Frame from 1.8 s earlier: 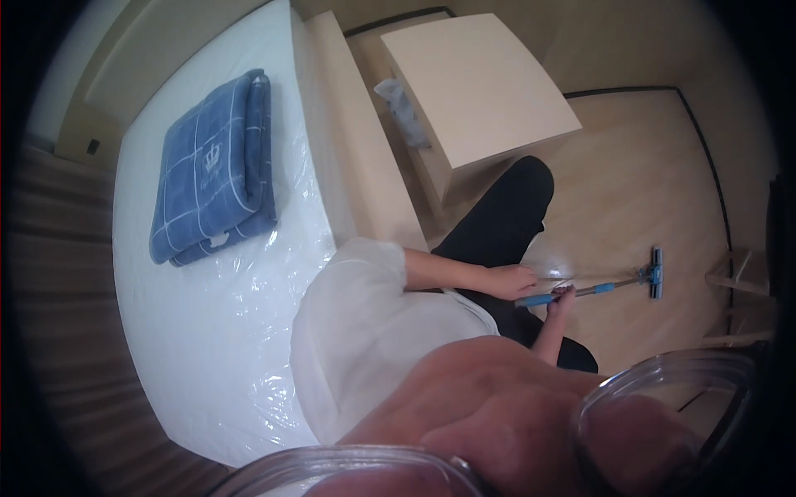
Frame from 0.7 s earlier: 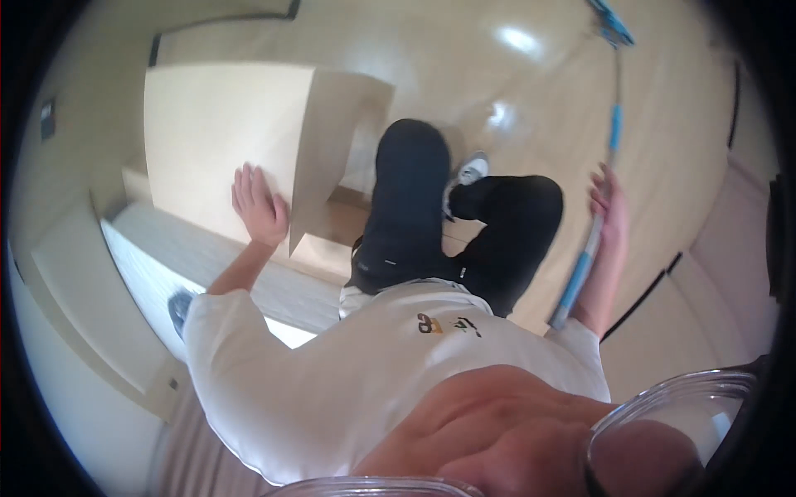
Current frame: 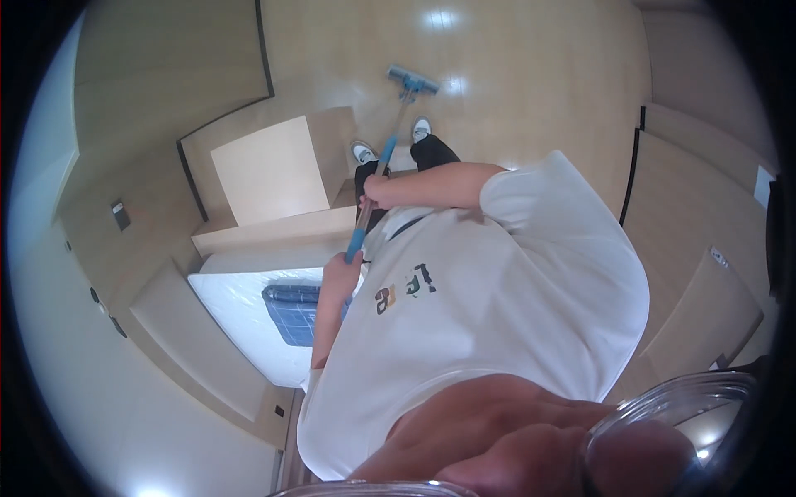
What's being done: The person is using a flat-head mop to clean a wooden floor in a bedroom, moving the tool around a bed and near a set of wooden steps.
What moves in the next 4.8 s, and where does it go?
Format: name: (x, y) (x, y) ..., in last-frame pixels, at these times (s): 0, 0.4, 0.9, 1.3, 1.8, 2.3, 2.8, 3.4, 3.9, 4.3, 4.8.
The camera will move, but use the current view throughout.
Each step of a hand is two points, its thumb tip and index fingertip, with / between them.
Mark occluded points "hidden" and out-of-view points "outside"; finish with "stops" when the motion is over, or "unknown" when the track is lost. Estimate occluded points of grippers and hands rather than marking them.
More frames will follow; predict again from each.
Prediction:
blue flat-head mop: (388, 150) (398, 117) (431, 90) (339, 145) (364, 107) (492, 33) (491, 42) (495, 52) (489, 54) (492, 59) (474, 57)
left hand: (362, 252)/(354, 259) (345, 189)/(333, 190) (394, 141)/(385, 158) (273, 226)/(269, 235) (343, 188)/(333, 196) (247, 48)/(255, 34) (298, 52)/(297, 37) (311, 103)/(309, 77) (244, 140)/(248, 105) (247, 140)/(253, 103) (125, 241)/(124, 192)
right hand: (370, 175)/(367, 184) (370, 154)/(362, 149) (401, 114)/(394, 118) (291, 181)/(287, 183) (350, 172)/(345, 168) (499, 52)/(506, 59) (511, 105)/(512, 109) (509, 94)/(510, 95) (507, 102)/(506, 100) (513, 105)/(515, 110) (502, 100)/(506, 109)

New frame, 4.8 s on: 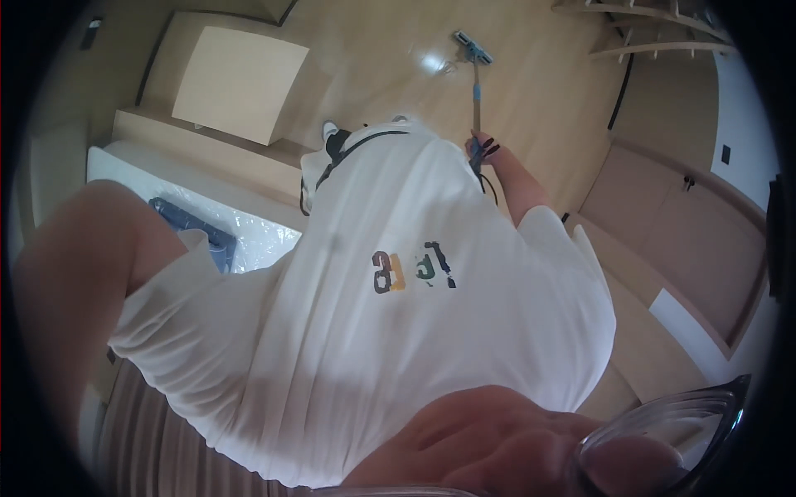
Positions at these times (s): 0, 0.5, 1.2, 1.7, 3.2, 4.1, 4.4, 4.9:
blue flat-head mop: (476, 92) (451, 68) (450, 55) (509, 25) outside outside outside outside
left hand: outside (379, 69)/(382, 70) (395, 112)/(387, 111) (491, 63)/(481, 63) outside outside outside outside
right hand: (473, 135)/(473, 143) (430, 75)/(429, 77) (381, 119)/(380, 114) (438, 65)/(435, 59) outside outside outside outside

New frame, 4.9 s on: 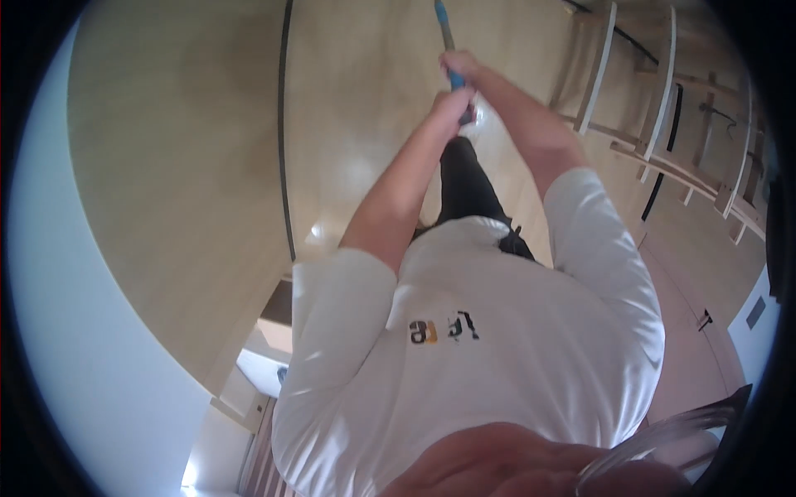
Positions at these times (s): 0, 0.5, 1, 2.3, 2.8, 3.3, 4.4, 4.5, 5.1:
blue flat-head mop: (442, 15) (383, 172) (363, 276) (345, 308) (411, 202) (461, 178) (308, 229) (300, 175) (288, 188)
left hand: (472, 95)/(469, 103) (368, 277)/(365, 281) (344, 364)/(343, 368) (320, 379)/(318, 381) (380, 294)/(373, 296) (437, 273)/(432, 275) (300, 310)/(298, 313) (295, 257)/(293, 261) (280, 262)/(284, 267)
right hand: (440, 62)/(439, 69) (370, 244)/(371, 242) (352, 343)/(355, 339) (334, 340)/(336, 336) (392, 232)/(395, 228) (443, 194)/(445, 195) (312, 256)/(316, 252) (304, 187)/(311, 190) (300, 199)/(300, 203)

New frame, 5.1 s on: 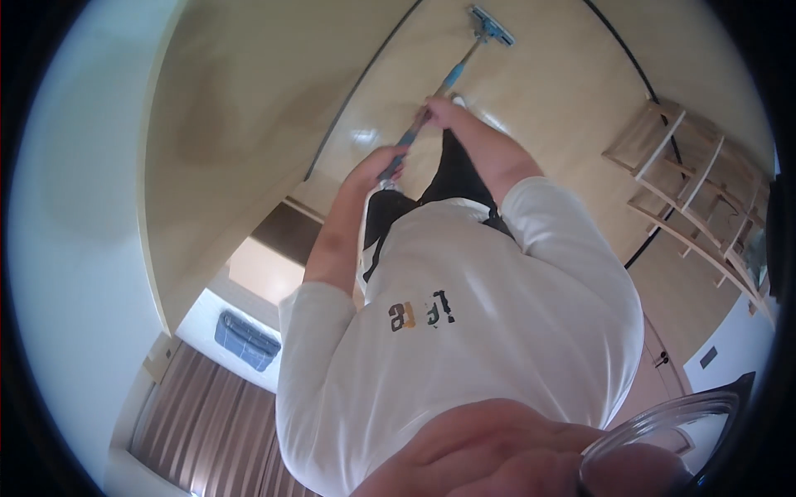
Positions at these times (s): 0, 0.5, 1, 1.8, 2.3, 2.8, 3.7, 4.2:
blue flat-head mop: (453, 77) (350, 230) (438, 44) (453, 18) (350, 182) (416, 43) (397, 108) (400, 95)
left hand: (408, 150)/(406, 160) (322, 334)/(320, 340) (404, 135)/(392, 142) (418, 100)/(414, 102) (312, 302)/(309, 302) (348, 132)/(341, 130) (341, 222)/(332, 230) (329, 201)/(320, 207)
right hand: (422, 102)/(416, 107) (344, 290)/(344, 288) (408, 84)/(408, 88) (407, 74)/(422, 74) (320, 248)/(323, 250) (370, 105)/(374, 102) (353, 185)/(352, 184) (358, 128)/(356, 139)

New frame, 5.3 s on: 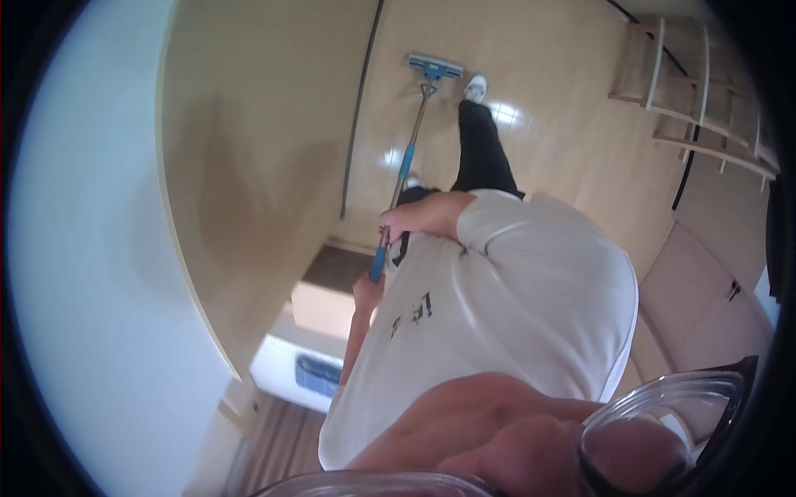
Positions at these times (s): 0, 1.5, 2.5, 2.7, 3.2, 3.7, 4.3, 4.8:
blue flat-head mop: (407, 162) (492, 67) (540, 92) (543, 94) (507, 195) (452, 303) (422, 214) (390, 249)
left hand: (384, 274)/(376, 276) (468, 400)/(489, 412) (551, 173)/(541, 175) (554, 161)/(554, 171) (508, 257)/(505, 263) (451, 356)/(450, 355) (427, 284)/(426, 287) (408, 323)/(410, 321)
right hand: (384, 230)/(385, 232) (490, 106)/(488, 114) (532, 126)/(529, 136) (520, 121)/(518, 127) (487, 223)/(485, 228) (453, 314)/(440, 301) (421, 208)/(421, 211) (397, 259)/(397, 261)

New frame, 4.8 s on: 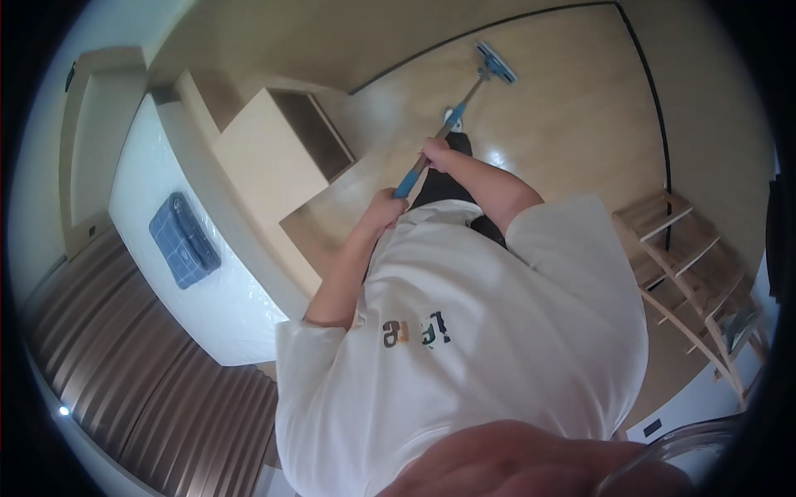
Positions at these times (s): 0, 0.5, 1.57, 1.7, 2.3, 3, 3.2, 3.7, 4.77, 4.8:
blue flat-head mop: (454, 117) (341, 262) (397, 235) (390, 277) (376, 295) (394, 248) (388, 306) (386, 359) (400, 385) (400, 383)
left hand: (407, 204)/(409, 205) (322, 358)/(320, 355) (400, 324)/(400, 323) (401, 358)/(400, 353) (381, 371)/(379, 373) (403, 329)/(398, 334) (399, 381)/(397, 383) (414, 418)/(413, 418) (417, 427)/(417, 429) (418, 428)/(417, 430)
right hand: (425, 142)/(421, 145) (334, 319)/(333, 315) (390, 273)/(391, 275) (396, 322)/(394, 320) (385, 331)/(385, 328) (394, 260)/(393, 263) (395, 334)/(393, 334) (404, 383)/(405, 382) (414, 398)/(413, 397) (415, 398)/(415, 398)

